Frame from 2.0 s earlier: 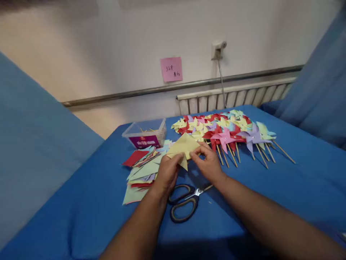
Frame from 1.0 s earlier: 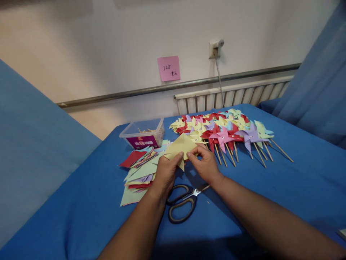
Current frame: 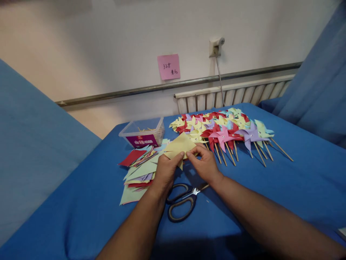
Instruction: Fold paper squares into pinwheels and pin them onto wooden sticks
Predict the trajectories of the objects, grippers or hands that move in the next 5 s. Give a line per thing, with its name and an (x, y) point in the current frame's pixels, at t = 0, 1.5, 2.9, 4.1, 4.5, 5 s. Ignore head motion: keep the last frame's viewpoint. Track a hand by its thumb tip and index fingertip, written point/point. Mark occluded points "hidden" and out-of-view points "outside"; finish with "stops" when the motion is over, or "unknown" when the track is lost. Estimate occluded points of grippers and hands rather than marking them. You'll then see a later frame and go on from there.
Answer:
left hand: (186, 152)/(184, 145) (186, 155)/(186, 152) stops
right hand: (188, 153)/(190, 158) (188, 152)/(190, 147) (187, 157)/(188, 160) (189, 154)/(191, 157) stops

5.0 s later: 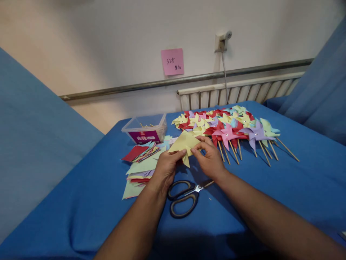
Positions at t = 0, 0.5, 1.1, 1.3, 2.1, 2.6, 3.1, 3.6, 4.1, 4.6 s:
yellow paper pinwheel: (185, 145) (186, 146) (186, 146) (186, 147) (192, 160) (191, 151) (191, 153) (189, 152) (182, 147) (186, 147)
left hand: (190, 151)/(189, 149) (190, 152)/(189, 151) (190, 152)/(189, 153) (189, 153)/(186, 156) (190, 166)/(192, 165) (191, 153)/(187, 151) (191, 154)/(188, 156) (189, 154)/(188, 155) (181, 149)/(182, 144) (187, 151)/(187, 149)
right hand: (193, 150)/(194, 153) (192, 150)/(194, 155) (192, 150)/(194, 154) (192, 150)/(194, 155) (191, 162)/(187, 150) (191, 149)/(195, 144) (190, 151)/(193, 145) (191, 151)/(195, 142) (187, 162)/(184, 157) (190, 154)/(192, 157)

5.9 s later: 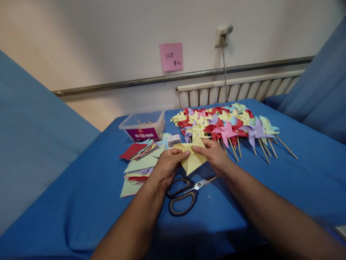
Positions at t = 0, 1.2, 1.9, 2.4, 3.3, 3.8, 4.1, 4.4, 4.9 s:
yellow paper pinwheel: (192, 153) (187, 153) (188, 152) (189, 153) (185, 148) (186, 149) (186, 150) (187, 150) (189, 153)
left hand: (193, 153)/(190, 154) (188, 150)/(183, 150) (188, 150)/(183, 152) (191, 151)/(186, 151) (187, 148)/(186, 144) (189, 150)/(185, 147) (190, 150)/(187, 146) (190, 150)/(188, 148) (191, 153)/(189, 151)
right hand: (191, 148)/(191, 147) (191, 151)/(192, 154) (192, 146)/(195, 142) (190, 149)/(193, 141) (190, 153)/(191, 156) (191, 153)/(194, 157) (190, 153)/(193, 157) (191, 154)/(193, 157) (192, 147)/(196, 139)

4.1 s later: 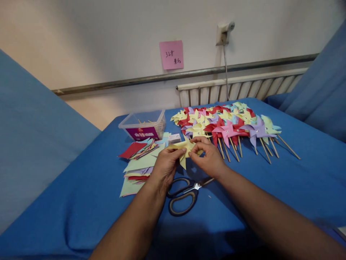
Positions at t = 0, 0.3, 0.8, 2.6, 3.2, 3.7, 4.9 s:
left hand: (190, 149)/(187, 146) (190, 149)/(188, 147) (192, 153)/(189, 150) (182, 147)/(182, 141) (185, 149)/(184, 143) (189, 149)/(186, 144) (190, 150)/(187, 147)
right hand: (190, 153)/(193, 157) (191, 153)/(193, 157) (192, 146)/(196, 138) (192, 154)/(190, 139) (188, 152)/(190, 154) (191, 150)/(194, 153) (191, 149)/(194, 154)

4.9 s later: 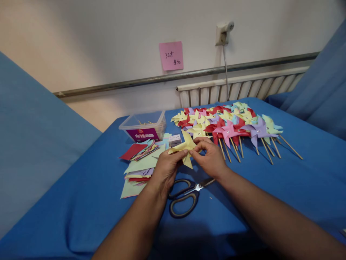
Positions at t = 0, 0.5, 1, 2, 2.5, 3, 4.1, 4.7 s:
yellow paper pinwheel: (188, 148) (188, 148) (187, 148) (190, 152) (186, 148) (167, 138) (170, 139) (170, 140)
left hand: (191, 151)/(188, 147) (191, 151)/(188, 148) (189, 151)/(185, 150) (191, 154)/(188, 155) (186, 150)/(183, 152) (169, 140)/(166, 140) (172, 142)/(170, 142) (172, 142)/(170, 142)
right hand: (191, 150)/(194, 155) (191, 150)/(195, 155) (190, 150)/(195, 153) (191, 153)/(192, 145) (193, 145)/(195, 140) (180, 158)/(177, 156) (180, 155)/(176, 153) (180, 153)/(178, 150)

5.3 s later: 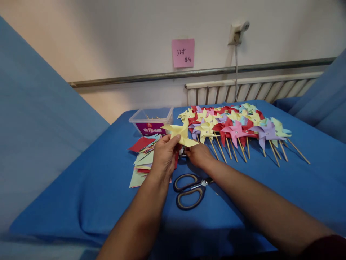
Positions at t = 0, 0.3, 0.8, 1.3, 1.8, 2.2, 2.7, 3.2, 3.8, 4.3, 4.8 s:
yellow paper pinwheel: (181, 134) (181, 134) (181, 134) (181, 134) (184, 136) (185, 136) (186, 136) stops
left hand: (183, 135)/(181, 136) (183, 136)/(181, 137) (184, 136)/(181, 137) (184, 136)/(181, 138) (187, 136)/(185, 138) (188, 137)/(185, 138) stops
right hand: (187, 150)/(184, 148) (186, 149)/(182, 143) (186, 152)/(186, 156) (191, 156)/(191, 157) (195, 168)/(195, 171) (196, 166)/(195, 170) unknown

